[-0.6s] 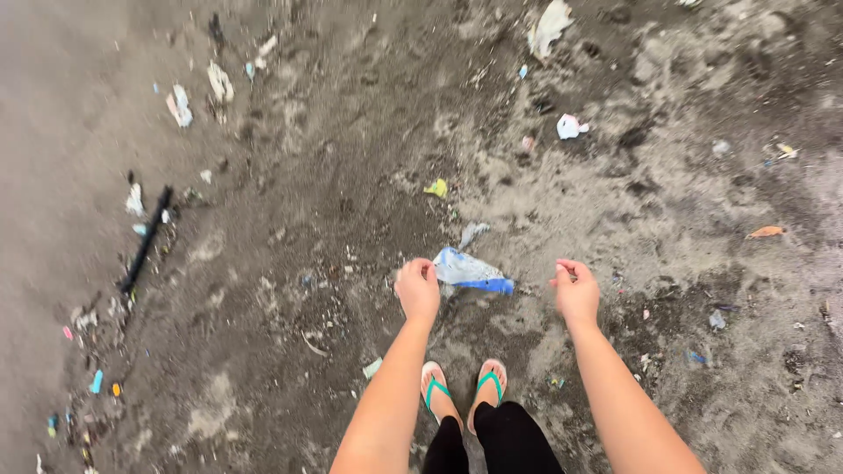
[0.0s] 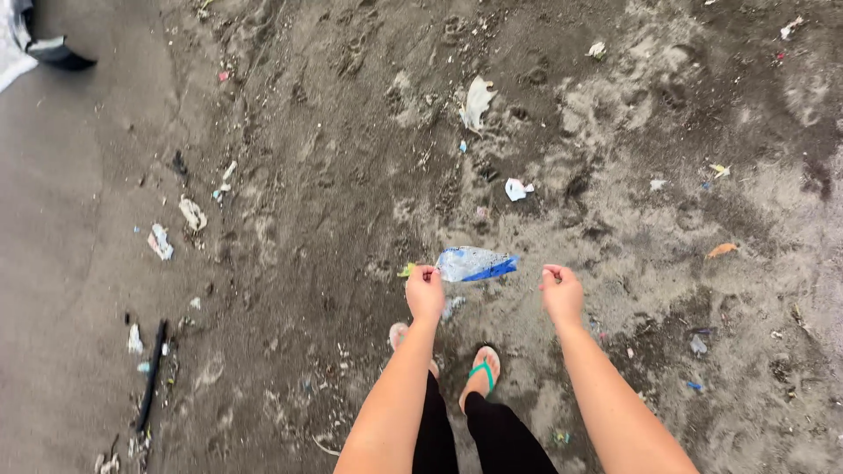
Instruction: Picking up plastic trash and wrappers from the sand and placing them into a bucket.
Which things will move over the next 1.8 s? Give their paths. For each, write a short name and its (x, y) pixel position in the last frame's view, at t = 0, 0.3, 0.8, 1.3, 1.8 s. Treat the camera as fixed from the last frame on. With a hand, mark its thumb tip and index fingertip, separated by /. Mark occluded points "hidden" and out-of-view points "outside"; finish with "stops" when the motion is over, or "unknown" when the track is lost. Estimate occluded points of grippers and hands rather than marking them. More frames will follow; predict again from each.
blue and clear plastic wrapper: (474, 265) (448, 209) (417, 131) (404, 87) (408, 116)
left hand: (436, 271)/(433, 271) (405, 213)/(402, 213) (380, 137)/(378, 140) (379, 98)/(377, 100) (383, 119)/(382, 121)
right hand: (545, 271)/(546, 268) (531, 214)/(532, 213) (520, 145)/(523, 146) (497, 98)/(499, 94) (478, 109)/(475, 99)

